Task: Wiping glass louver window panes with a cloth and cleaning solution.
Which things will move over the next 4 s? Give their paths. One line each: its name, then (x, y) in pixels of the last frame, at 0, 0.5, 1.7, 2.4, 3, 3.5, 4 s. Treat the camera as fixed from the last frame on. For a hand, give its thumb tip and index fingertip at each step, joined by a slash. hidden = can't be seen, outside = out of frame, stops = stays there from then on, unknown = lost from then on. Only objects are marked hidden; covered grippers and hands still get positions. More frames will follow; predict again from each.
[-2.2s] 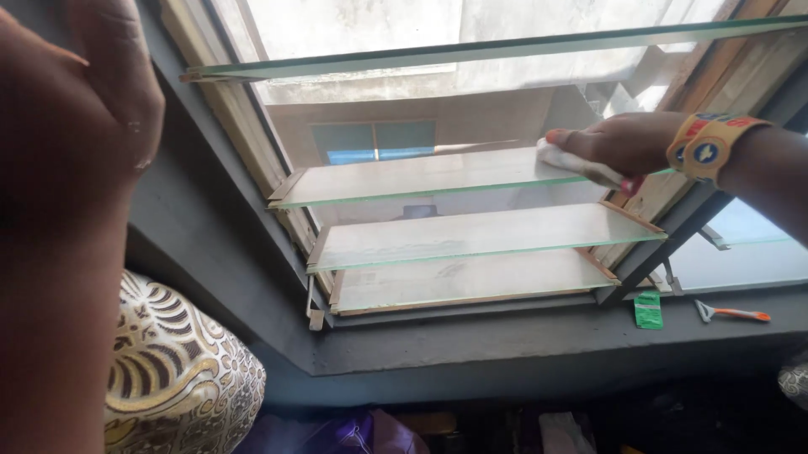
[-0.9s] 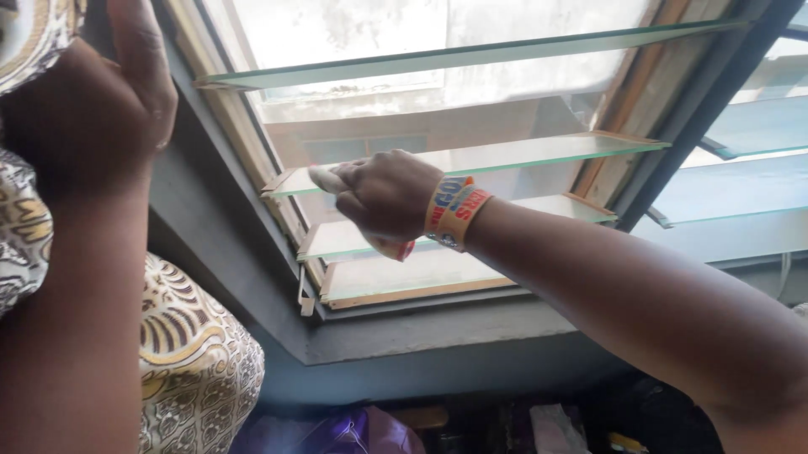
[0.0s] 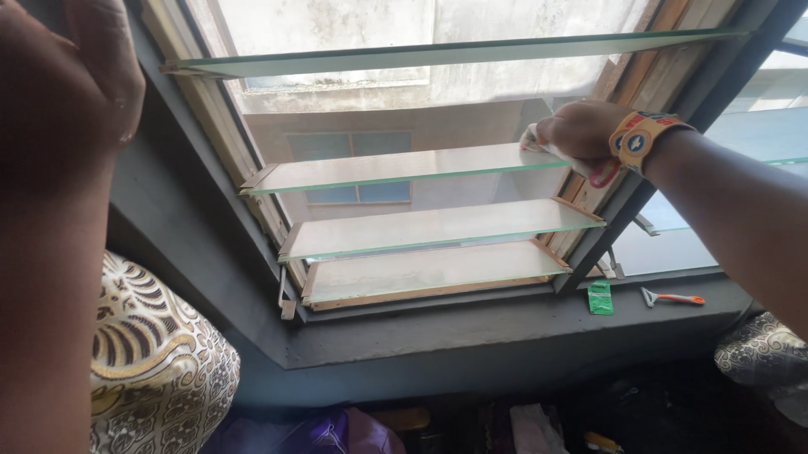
white cloth with red trim: (555, 149) (589, 150) (318, 153) (286, 163) (468, 212) (344, 171) (324, 173)
left hand: (92, 23)/(87, 35) (205, 7)/(191, 26) unknown
right hand: (544, 129)/(559, 144) (585, 133)/(581, 134) (308, 152)/(328, 153) (291, 196)/(279, 164) (453, 223)/(461, 182) (399, 170)/(369, 142) (354, 157)/(334, 134)

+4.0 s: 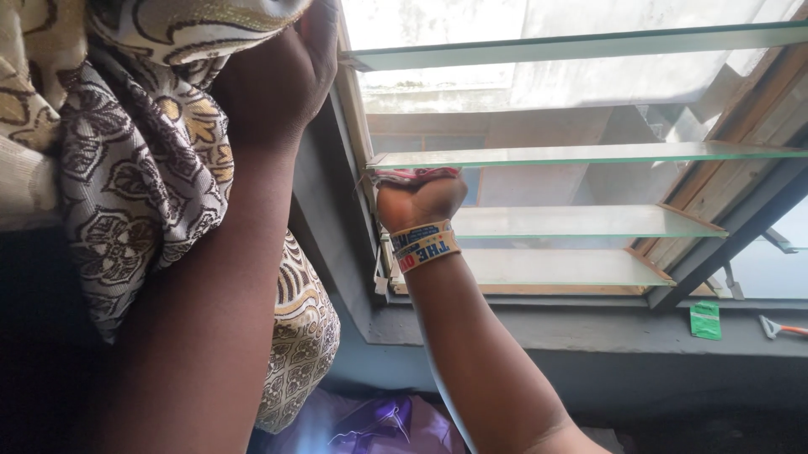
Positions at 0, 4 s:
white cloth with red trim: (414, 177) (654, 137)
right hand: (446, 162)/(426, 138) (619, 140)/(620, 150)

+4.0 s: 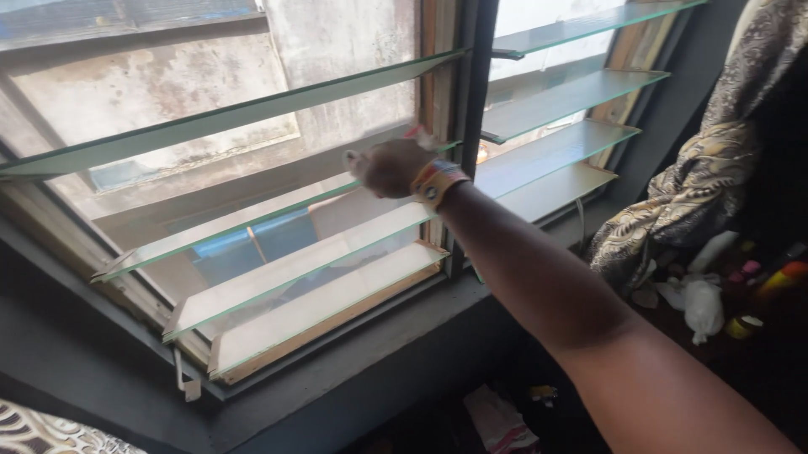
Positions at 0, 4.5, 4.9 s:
white cloth with red trim: (379, 154) (428, 63) (338, 73)
right hand: (355, 165)/(364, 171) (378, 69)/(423, 73) (312, 74)/(330, 76)

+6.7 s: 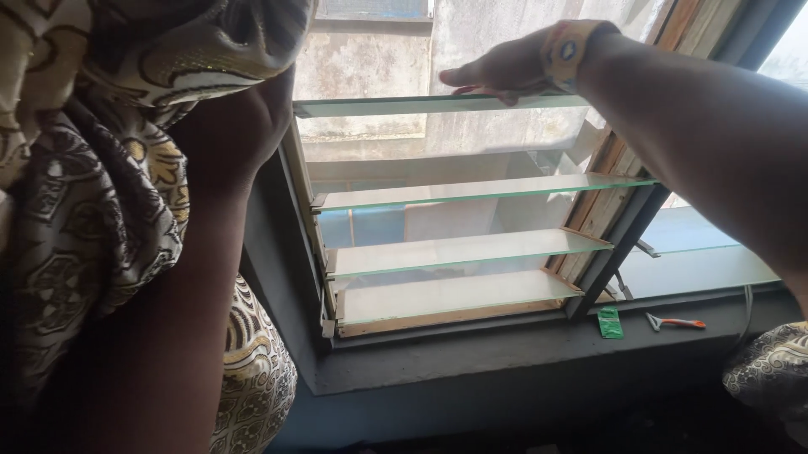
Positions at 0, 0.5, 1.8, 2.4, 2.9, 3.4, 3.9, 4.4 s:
white cloth with red trim: (492, 92) (469, 120) (385, 109) (592, 126) (566, 98) (415, 111) (538, 100) (626, 93)
left hand: (253, 49)/(240, 11) (245, 62)/(213, 29) (255, 62)/(228, 13) (248, 66)/(234, 39) (245, 80)/(236, 89) (246, 67)/(234, 52) (219, 56)/(206, 35) (229, 43)/(211, 19)
right hand: (450, 81)/(495, 105) (428, 134)/(411, 97) (358, 109)/(350, 108) (555, 90)/(568, 124) (548, 100)/(559, 102) (366, 125)/(410, 153) (482, 126)/(486, 127) (562, 68)/(573, 99)

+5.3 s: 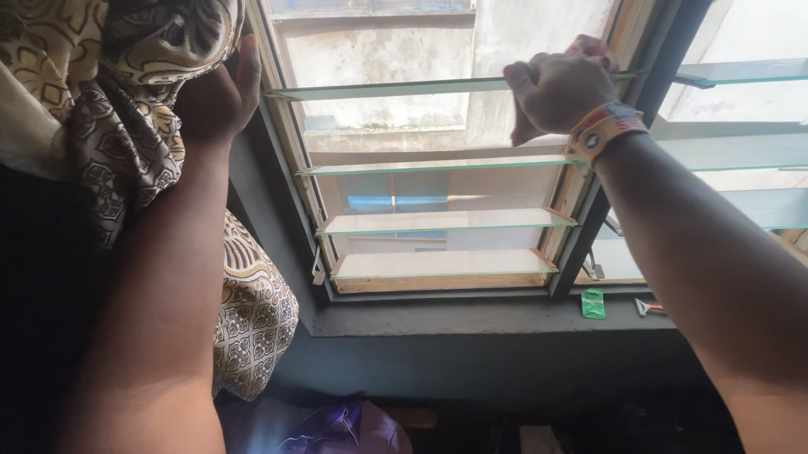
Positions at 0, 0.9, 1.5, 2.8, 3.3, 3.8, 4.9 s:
white cloth with red trim: (562, 76) (455, 100) (446, 94) (340, 105) (406, 67) (342, 113) (447, 94)
left hand: (248, 48)/(209, 10) (269, 71)/(217, 12) (270, 62)/(216, 15) (280, 62)/(240, 19) (278, 63)/(236, 18) (272, 62)/(229, 21) (282, 58)/(240, 10)
right hand: (513, 69)/(528, 87) (429, 61)/(447, 86) (415, 76)/(421, 68) (296, 74)/(317, 102) (395, 103)/(374, 80) (378, 110)/(360, 95) (501, 88)/(456, 88)

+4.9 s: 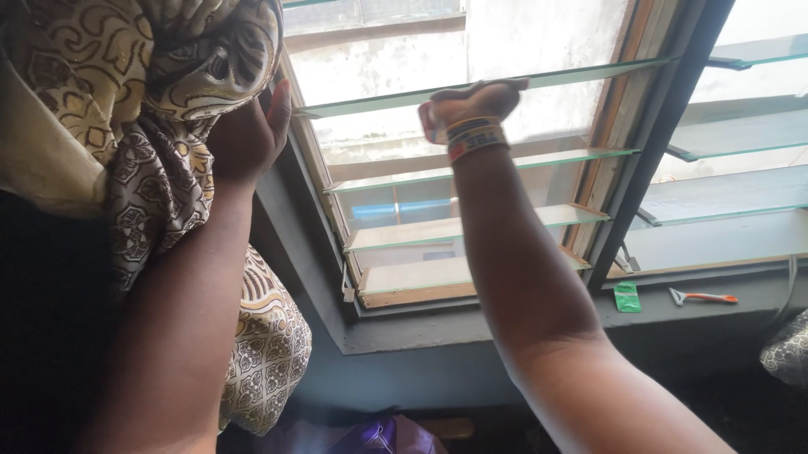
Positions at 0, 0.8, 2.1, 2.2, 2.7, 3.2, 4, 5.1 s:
white cloth with red trim: (461, 101) (452, 117) (612, 92) (611, 94) (632, 74) (684, 89) (500, 103) (372, 114)
left hand: (286, 85)/(238, 40) (296, 95)/(249, 44) (308, 96)/(259, 43) (309, 96)/(261, 40) (303, 99)/(259, 44) (298, 96)/(248, 45) (289, 96)/(244, 49) (298, 95)/(262, 56)
right hand: (520, 90)/(469, 94) (474, 102)/(468, 108) (657, 96)/(617, 86) (668, 87)/(629, 85) (669, 63)/(663, 78) (618, 55)/(675, 54) (464, 63)/(479, 84) (326, 89)/(346, 104)

